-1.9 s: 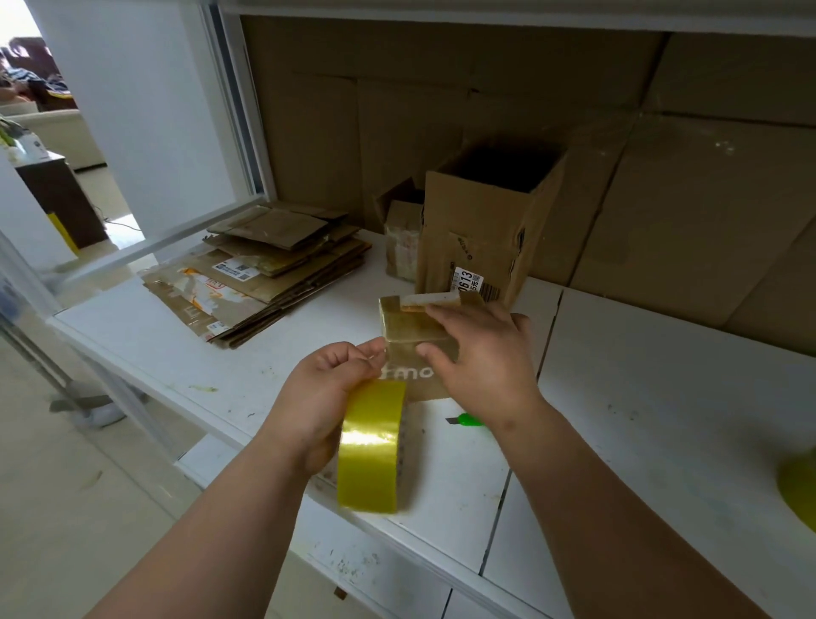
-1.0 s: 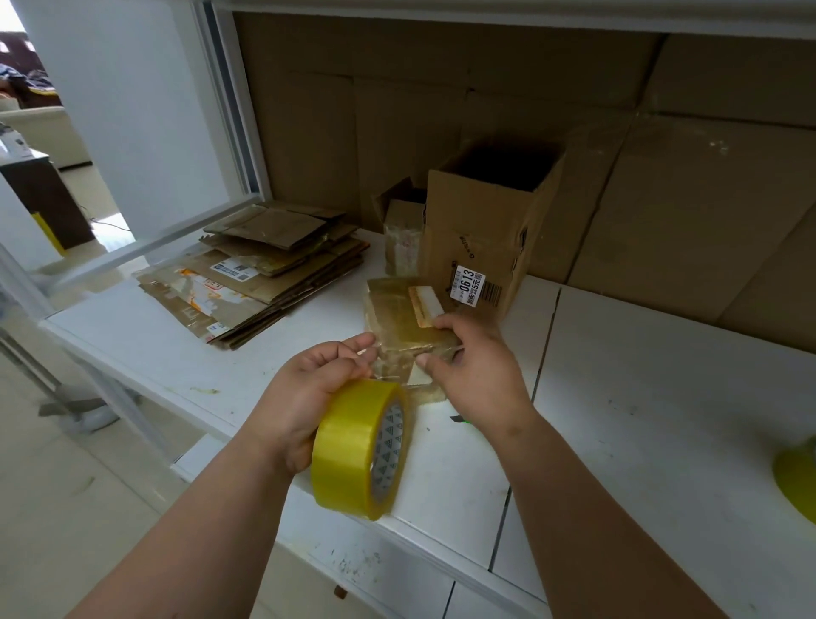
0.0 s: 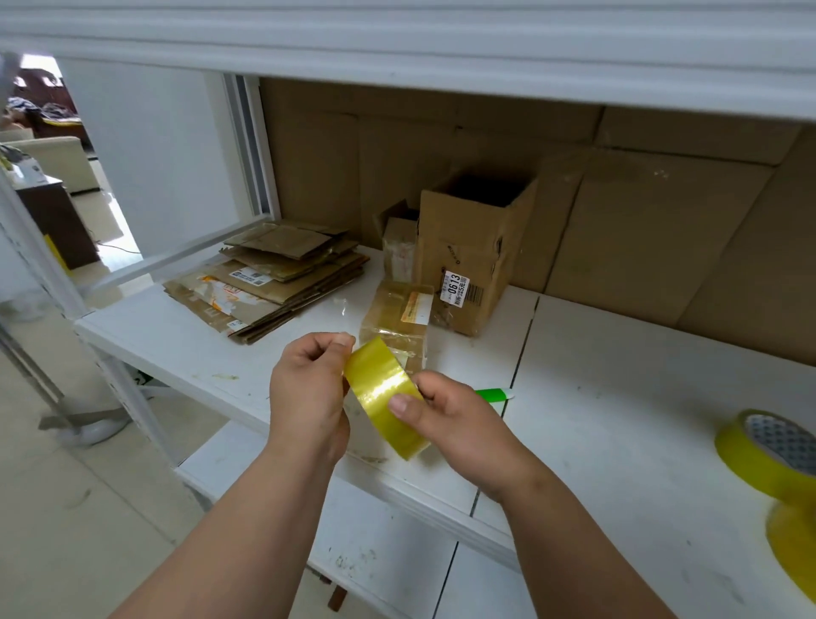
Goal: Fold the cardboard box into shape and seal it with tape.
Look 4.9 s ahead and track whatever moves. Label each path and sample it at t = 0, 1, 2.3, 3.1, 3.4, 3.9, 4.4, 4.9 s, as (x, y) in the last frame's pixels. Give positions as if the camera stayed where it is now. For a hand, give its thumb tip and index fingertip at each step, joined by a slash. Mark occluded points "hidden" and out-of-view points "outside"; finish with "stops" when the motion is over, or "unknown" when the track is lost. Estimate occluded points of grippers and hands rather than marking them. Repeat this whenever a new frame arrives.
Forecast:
small taped cardboard box with labels: (396, 327) (396, 327) (396, 327) (397, 333) (387, 335) (379, 337) (380, 338) (395, 325)
yellow packing tape roll: (388, 397) (487, 351) (467, 368) (443, 386) (442, 390) (425, 402) (431, 405) (434, 396)
left hand: (346, 336)/(349, 340) (344, 315)/(336, 322) (357, 344)/(372, 321) (346, 330)/(352, 309) (343, 337)/(346, 322) (335, 346)/(342, 325) (341, 341)/(343, 329) (401, 346)/(361, 304)
right hand: (386, 395)/(386, 405) (474, 312)/(478, 319) (454, 328)/(458, 342) (430, 346)/(435, 361) (434, 341)/(431, 362) (375, 343)/(410, 352) (388, 353)/(411, 357) (429, 368)/(415, 356)

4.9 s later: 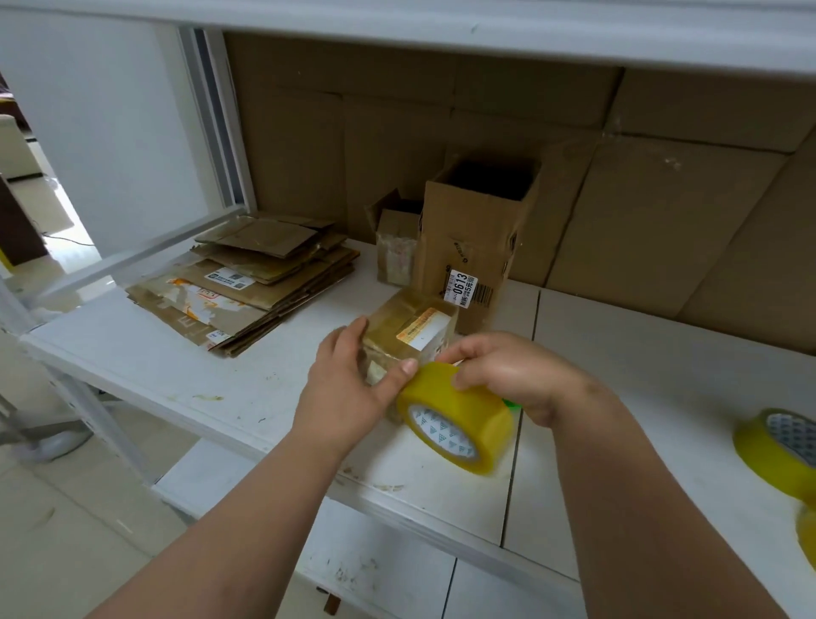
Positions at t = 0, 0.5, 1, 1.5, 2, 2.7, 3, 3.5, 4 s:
small taped cardboard box with labels: (408, 337) (418, 333) (421, 336) (440, 331) stops
yellow packing tape roll: (455, 416) (434, 423) (439, 439) (439, 436) (439, 438) (436, 437) stops
green utility knife: (511, 406) (511, 406) (511, 406) (511, 406) (484, 408) (437, 356) (428, 356) (425, 355) (470, 395)
left hand: (417, 361)/(364, 312) (409, 354)/(367, 305) (398, 340)/(368, 298) (375, 345)/(361, 359) (416, 371)/(406, 389) (409, 367)/(409, 376) (400, 370)/(409, 380) (395, 374)/(404, 383) (399, 381)/(403, 384)
right hand: (449, 384)/(431, 371) (452, 412)/(430, 407) (449, 426)/(427, 414) (451, 425)/(430, 411) (503, 414)/(485, 387) (448, 345)/(429, 346) (441, 341)/(431, 352) (444, 341)/(442, 352) (477, 397)/(472, 391)

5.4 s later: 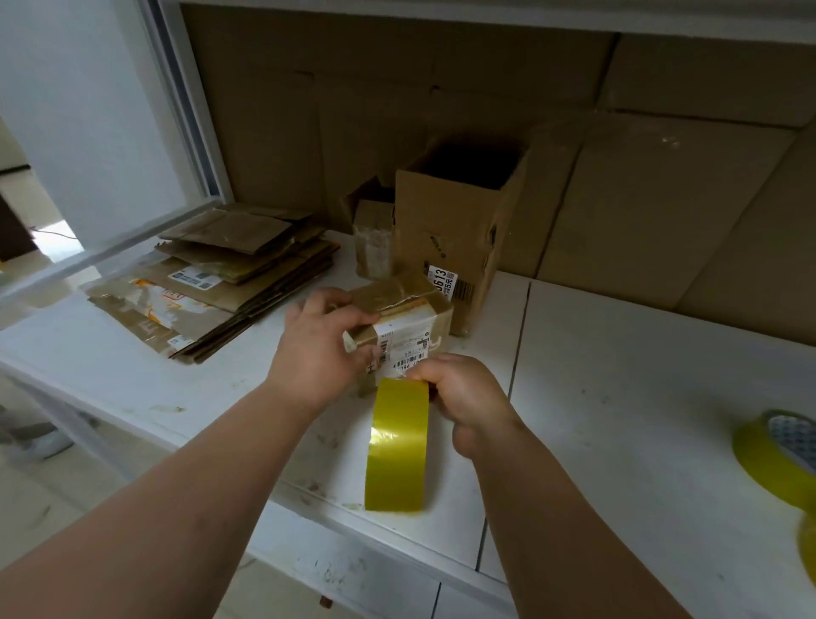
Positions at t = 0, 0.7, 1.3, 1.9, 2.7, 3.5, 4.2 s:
small taped cardboard box with labels: (398, 327) (383, 328) (372, 322) stops
yellow packing tape roll: (398, 444) (402, 442) (402, 446) (394, 453) (453, 472) (521, 489) (597, 460)
left hand: (374, 350)/(372, 316) (363, 352)/(371, 313) (342, 354)/(351, 318) (400, 368)/(397, 379) (468, 364)/(454, 349) (519, 401)/(534, 411) (517, 442)/(539, 451)
right hand: (404, 380)/(401, 379) (403, 376)/(402, 376) (403, 380)/(401, 378) (407, 356)/(398, 366) (474, 370)/(474, 364) (533, 392)/(546, 378) (562, 485)/(560, 413)

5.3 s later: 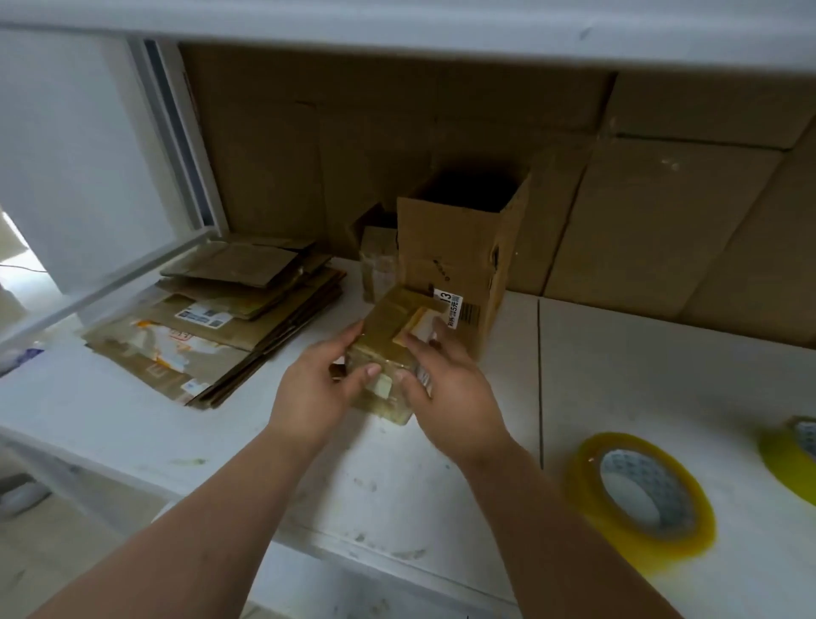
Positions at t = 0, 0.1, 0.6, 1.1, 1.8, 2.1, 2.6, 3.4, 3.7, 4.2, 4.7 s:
small taped cardboard box with labels: (395, 352) (386, 351) (385, 361) (432, 380) (547, 356) (537, 329) (538, 303) (534, 310) stops
cardboard box with torn white label: (231, 263) (231, 263) (231, 263) (231, 263) (231, 263) (231, 263) (231, 263) (231, 263) (231, 263) (235, 259) (205, 229)
left hand: (375, 363)/(362, 318) (366, 361)/(351, 317) (373, 342)/(364, 316) (416, 392)/(413, 353) (525, 381)/(523, 323) (524, 343)/(519, 319) (539, 347)/(509, 298) (228, 346)/(229, 312) (167, 328)/(167, 289) (187, 299)/(193, 261) (158, 267)/(178, 249)
right hand: (400, 371)/(402, 332) (402, 371)/(403, 331) (416, 360)/(417, 329) (506, 372)/(493, 371) (561, 397)/(576, 340) (561, 361)/(570, 329) (550, 345)/(549, 293) (312, 360)/(316, 338) (238, 307)/(253, 288) (263, 282)/(265, 266) (208, 266)/(210, 249)

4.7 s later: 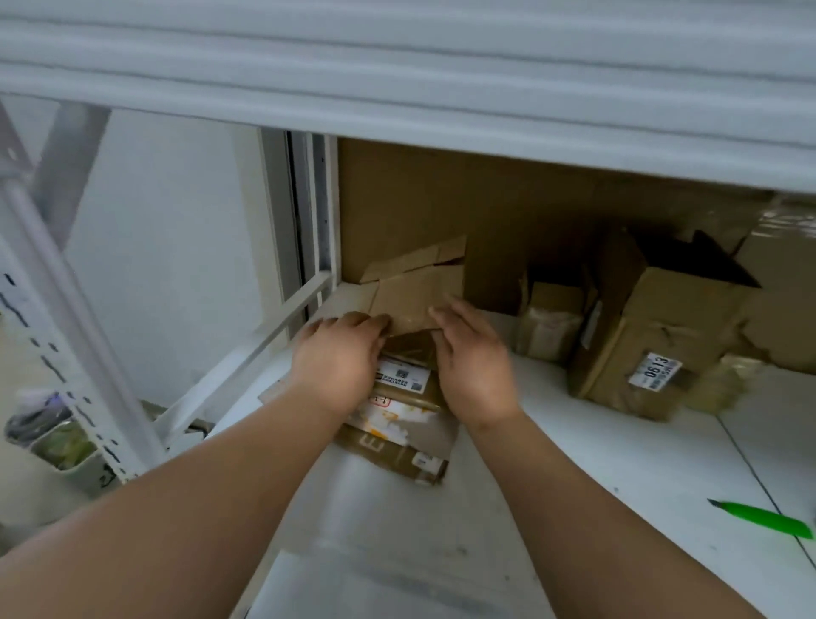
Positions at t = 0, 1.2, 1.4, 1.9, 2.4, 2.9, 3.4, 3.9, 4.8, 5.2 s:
cardboard box with torn white label: (413, 291) outside outside outside (800, 553) (801, 559) (780, 553) (801, 562) outside outside
left hand: (382, 334)/(387, 311) (718, 502)/(741, 443) (788, 520)/(779, 456) (764, 481)/(795, 467) (768, 513)/(759, 493) (760, 508)/(762, 458) (756, 504)/(722, 457) (806, 525)/(760, 469) (793, 481)/(796, 448) outside
right hand: (442, 333)/(436, 315) outside outside outside outside outside outside outside outside outside

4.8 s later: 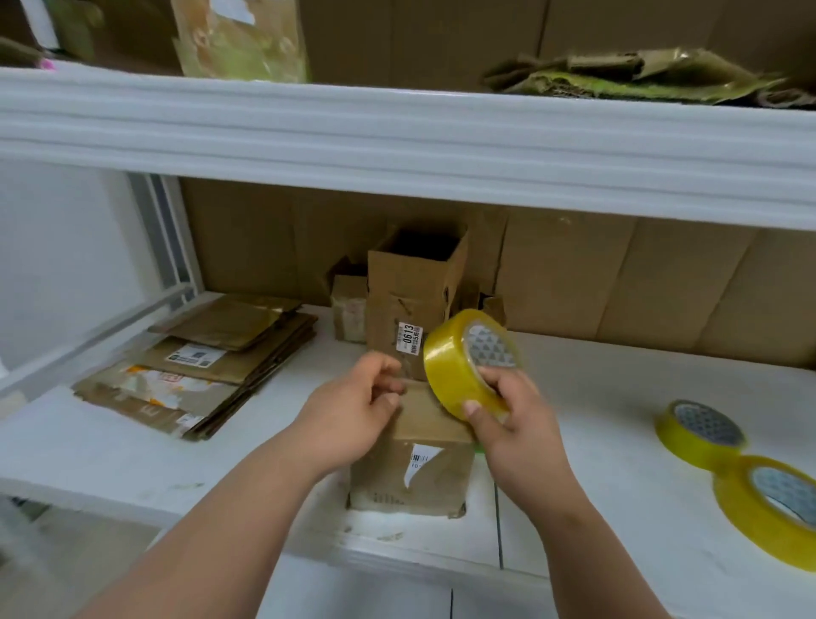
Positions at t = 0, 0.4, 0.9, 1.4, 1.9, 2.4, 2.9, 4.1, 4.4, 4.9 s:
yellow packing tape roll: (473, 365) (451, 362) (434, 377) (408, 381) (413, 386) (472, 393) (480, 398) (576, 401) (574, 401) (561, 414)
cardboard box with torn white label: (413, 453) (408, 457) (408, 467) (413, 457) (413, 457) (413, 457) (418, 452) (439, 442) (448, 458) (449, 464)
left hand: (397, 389)/(405, 366) (424, 430)/(411, 379) (400, 399)/(395, 407) (351, 368)/(351, 378) (335, 371)/(341, 382) (339, 373)/(348, 383) (354, 380)/(360, 393) (364, 392)/(371, 410) (372, 411)/(378, 429) (364, 438)/(367, 444)
right hand: (463, 400)/(463, 373) (432, 397)/(431, 367) (426, 409)/(420, 376) (395, 400)/(410, 377) (410, 398)/(424, 394) (469, 410)/(482, 416) (470, 411)/(472, 407) (564, 376)/(557, 379) (539, 354)/(552, 363) (507, 369)/(532, 378)

